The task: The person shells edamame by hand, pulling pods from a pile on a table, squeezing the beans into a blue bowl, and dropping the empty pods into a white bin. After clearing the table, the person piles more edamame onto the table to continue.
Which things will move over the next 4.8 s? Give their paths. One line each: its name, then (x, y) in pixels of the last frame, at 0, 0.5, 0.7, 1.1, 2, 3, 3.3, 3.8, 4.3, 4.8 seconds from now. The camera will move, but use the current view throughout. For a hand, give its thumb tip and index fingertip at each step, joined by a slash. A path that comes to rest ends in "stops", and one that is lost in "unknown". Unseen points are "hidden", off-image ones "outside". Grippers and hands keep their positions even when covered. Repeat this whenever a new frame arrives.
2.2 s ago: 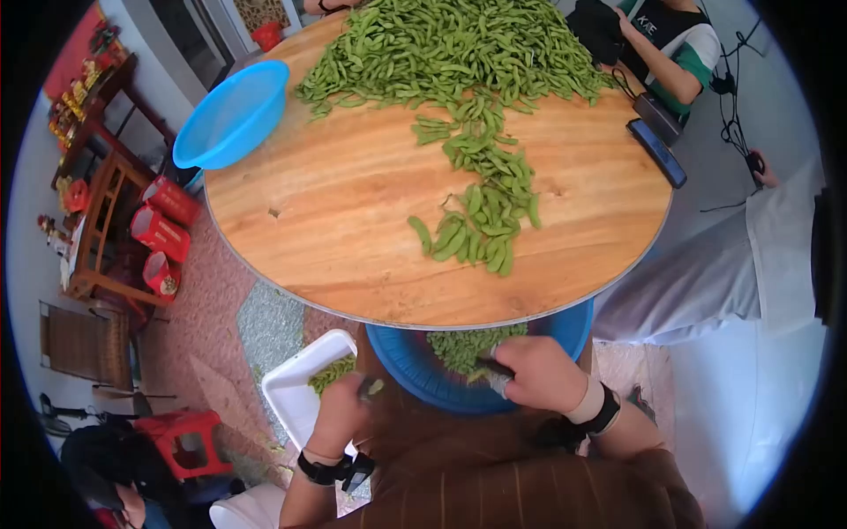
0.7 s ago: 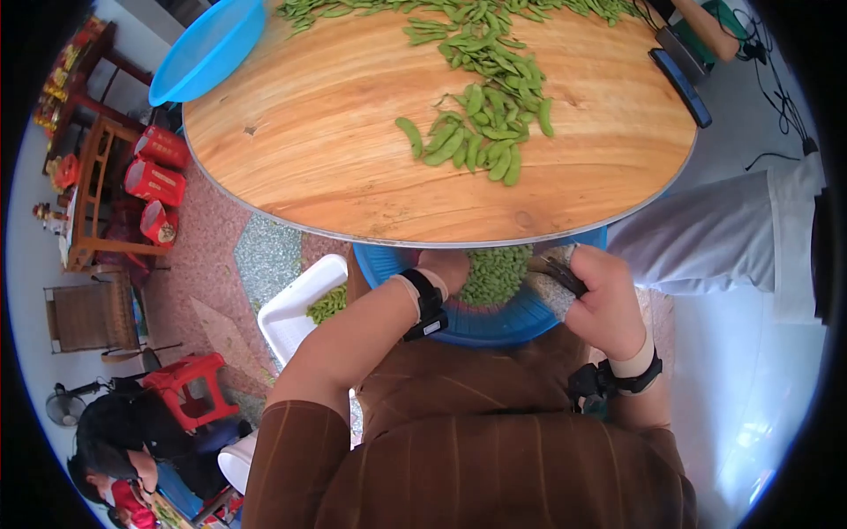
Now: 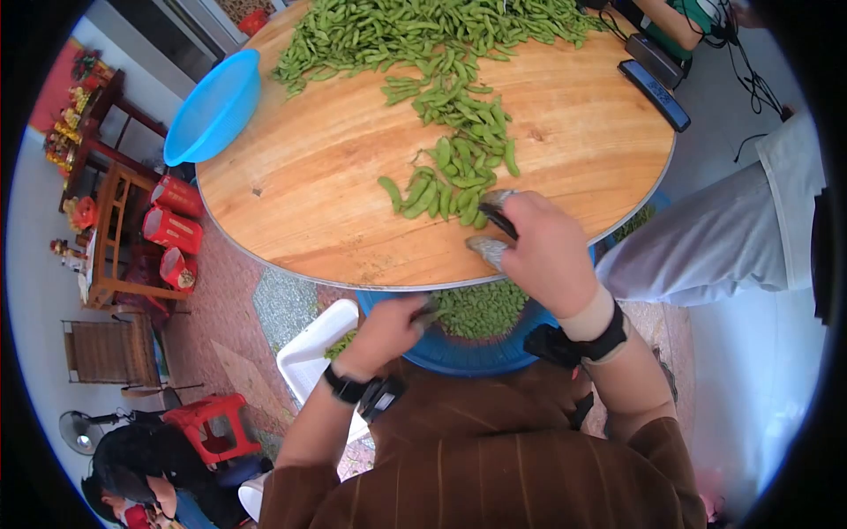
small dark knife: (499, 218) (559, 201) (556, 264) (537, 296) (524, 321) (503, 315) (504, 303) (504, 321) (481, 201) (521, 204)
green edamame pod: hidden (517, 200) (501, 294) (504, 280) (498, 317) (482, 328) (472, 326) (476, 339) hidden hidden
left hand: (425, 321)/(430, 308) (356, 352)/(355, 327) (468, 308)/(479, 280) (481, 321)/(502, 306) (486, 340)/(495, 325) (462, 350)/(484, 347) (457, 342)/(466, 347) (479, 359)/(483, 365) (329, 359)/(315, 355) (449, 330)/(453, 312)
right hand: (490, 236)/(503, 218) (546, 217)/(557, 212) (534, 278)/(529, 261) (537, 324)/(528, 303) (525, 329)/(499, 317) (504, 333)/(514, 320) (508, 317)/(518, 306) (486, 346)/(484, 343) (463, 220)/(487, 208) (513, 220)/(528, 213)

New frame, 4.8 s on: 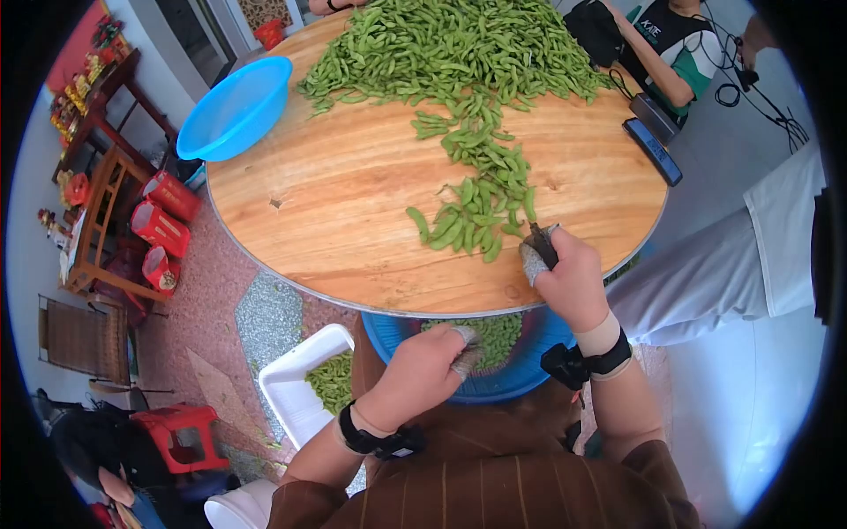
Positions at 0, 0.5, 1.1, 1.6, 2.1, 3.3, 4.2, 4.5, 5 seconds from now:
small dark knife: (543, 245) (555, 279) (532, 315) (530, 344) (515, 349) (550, 316) (538, 335) (540, 351) (526, 361)
green edamame pod: (529, 212) (519, 306) (505, 309) (494, 333) (493, 352) hidden hidden hidden hidden
green edamame pod: (492, 249) (492, 249) (492, 249) (492, 249) (492, 249) (521, 328) (510, 333) (509, 343) (497, 349)
left hand: (470, 355)/(474, 339) (499, 301)/(515, 320) (486, 326)/(494, 313) (471, 328)/(491, 351) (478, 344)/(486, 367) (501, 345)/(506, 318) (497, 337)/(508, 324) (508, 357)/(516, 354) (489, 362)/(489, 364)
right hand: (534, 258)/(547, 253) (530, 293)/(527, 293) (532, 330)/(508, 306) (509, 358)/(502, 325) (493, 366)/(498, 347) (524, 336)/(533, 321) (534, 349)/(517, 338) (533, 353)/(511, 345) (517, 361)/(497, 350)

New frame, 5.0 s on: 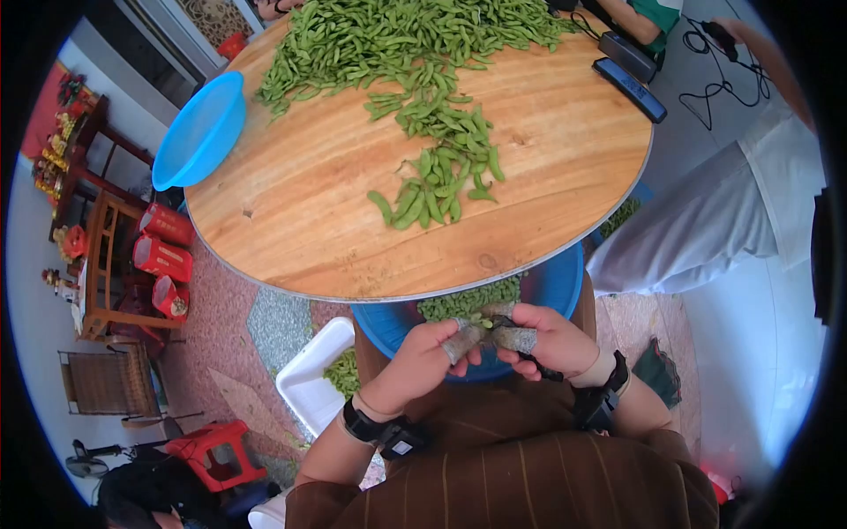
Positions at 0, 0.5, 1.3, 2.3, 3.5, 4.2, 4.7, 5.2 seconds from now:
small dark knife: (511, 333) (505, 317) (499, 330) (516, 291) (507, 305) (508, 321) (519, 296) (492, 191)
green edamame pod: (483, 323) (478, 328) (458, 338) hidden hidden hidden hidden hidden
green edamame pod: (480, 196) (480, 196) (480, 196) (471, 280) (485, 305) (486, 316) (456, 343) hidden
left hand: (472, 339)/(475, 340) (462, 343)/(478, 338) (451, 368)/(458, 333) (467, 301)/(482, 296) (467, 326)/(479, 309) (467, 322)/(479, 340) (448, 337)/(465, 348) (360, 370)/(357, 359)
right hand: (500, 335)/(479, 325) (501, 336)/(502, 315) (493, 340)/(495, 326) (502, 315)/(498, 284) (506, 324)/(481, 309) (501, 342)/(478, 316) (500, 313)/(500, 290) (493, 197)/(500, 186)

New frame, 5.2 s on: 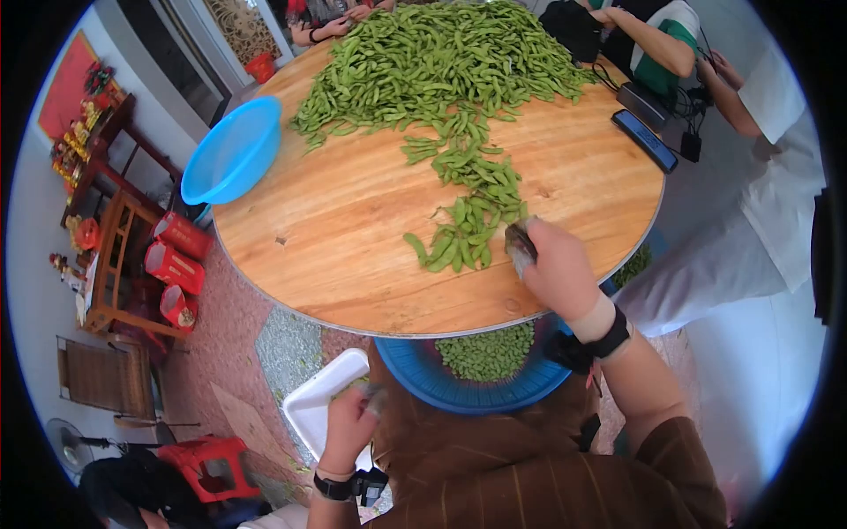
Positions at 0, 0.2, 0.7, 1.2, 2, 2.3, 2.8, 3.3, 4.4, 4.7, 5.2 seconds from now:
small dark knife: (521, 242) (524, 305) (552, 318) (519, 352) (531, 352) (528, 358) (533, 352) (527, 320) (533, 294) (536, 307) (539, 335)
green edamame pod: hidden (486, 314) (474, 333) (492, 344) (496, 346) (496, 351) (506, 354) hidden hidden hidden hidden
green edamame pod: hidden hidden hidden hidden hidden hidden hidden hidden (504, 284) (510, 292) (513, 326)
left hand: (383, 399)/(379, 389) (449, 362)/(458, 339) (475, 344)/(486, 341) (480, 360)/(490, 356) (478, 371)/(486, 357) (482, 372)/(487, 357) (494, 358)/(505, 368) (375, 423)/(356, 414) (483, 311)/(495, 305) (490, 320)/(500, 310) (499, 344)/(501, 337)
right hand: (522, 247)/(529, 238) (501, 327)/(502, 308) (527, 338)/(514, 319) (519, 371)/(509, 341) (537, 367)/(516, 354) (532, 375)/(507, 358) (525, 365)/(513, 343) (515, 333)/(524, 321) (528, 318)/(518, 290) (534, 329)/(517, 300) (542, 344)/(519, 333)

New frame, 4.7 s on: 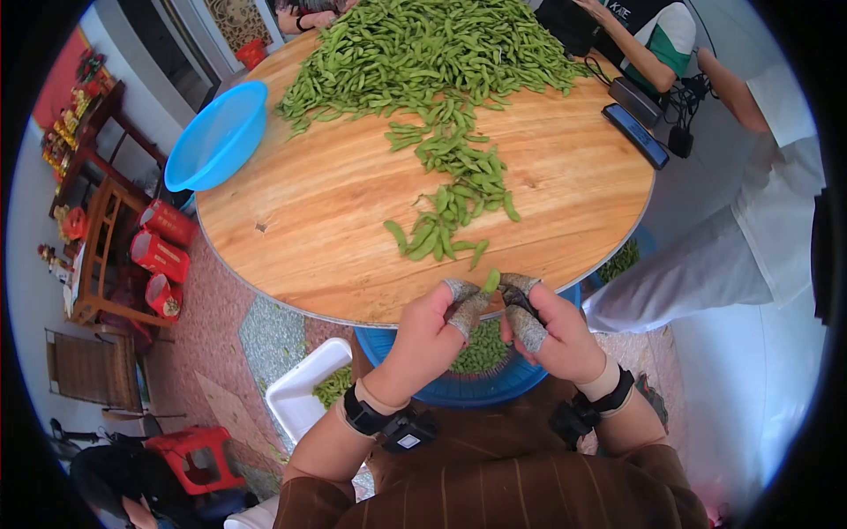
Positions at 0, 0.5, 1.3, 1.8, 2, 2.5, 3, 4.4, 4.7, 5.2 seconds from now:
small dark knife: (517, 299) (520, 329) (509, 340) (482, 368) (494, 336) (509, 266) (509, 327) (505, 306) (470, 234) (515, 329)
green edamame pod: (491, 283) (493, 318) (486, 345) (415, 379) hidden hidden hidden hidden hidden hidden
green edamame pod: (478, 253) (478, 253) (478, 253) (478, 253) (478, 253) (485, 296) (480, 319) hidden hidden hidden
green edamame pod: (463, 246) (463, 246) (463, 246) (463, 246) (463, 246) (463, 246) (463, 246) (463, 246) (470, 274) (481, 322)
left hand: (471, 312)/(481, 301) (479, 336)/(481, 329) (463, 369)/(490, 352) (395, 393)/(410, 378) (333, 407)/(331, 391) (458, 333)/(462, 313) (472, 333)/(478, 320) (385, 395)/(382, 383) (360, 404)/(354, 389) (470, 335)/(480, 339)
right hand: (515, 322)/(498, 292) (523, 337)/(499, 326) (501, 360)/(511, 340) (484, 375)/(482, 362) (481, 347)/(485, 333) (494, 287)/(498, 279) (509, 353)/(498, 340) (490, 323)/(495, 307) (475, 253)/(479, 239) (495, 347)/(497, 323)

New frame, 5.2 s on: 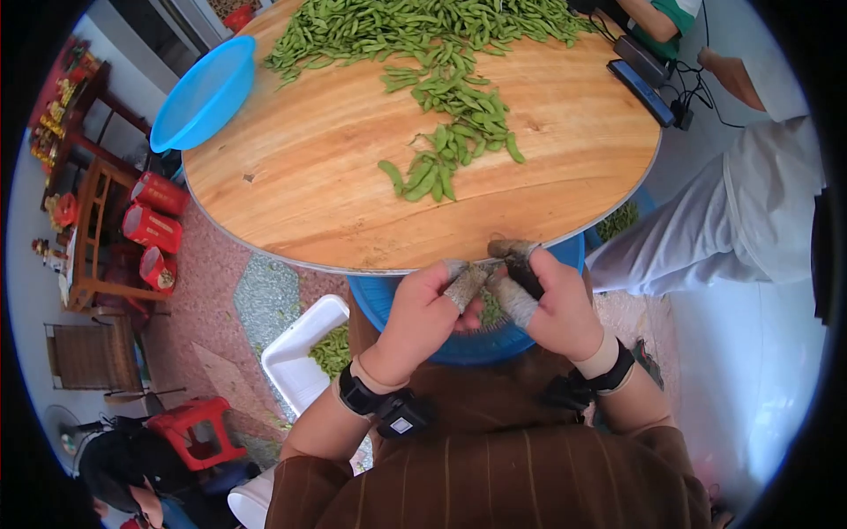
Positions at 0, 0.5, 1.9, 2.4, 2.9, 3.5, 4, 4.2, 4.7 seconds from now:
small dark knife: (523, 274) (504, 288) (520, 321) (501, 323) (482, 307) (493, 330) (492, 309) (492, 259) (456, 188)
green edamame pod: (484, 268) (466, 274) (492, 329) (479, 331) (465, 320) (475, 333) (413, 325) hidden hidden
left hand: (473, 281)/(485, 285) (455, 297)/(463, 302) (481, 333)/(492, 343) (475, 328)/(480, 342) (447, 323)/(451, 338) (456, 354)/(455, 348) (405, 336)/(412, 353) (343, 370)/(323, 375) (407, 361)/(415, 355)
right hand: (502, 293)/(503, 267) (506, 311)/(479, 274) (500, 346)/(502, 326) (484, 346)/(501, 329) (479, 321)/(483, 309) (487, 341)/(498, 332) (473, 328)/(482, 316) (474, 273)/(496, 266) (457, 206)/(465, 188)

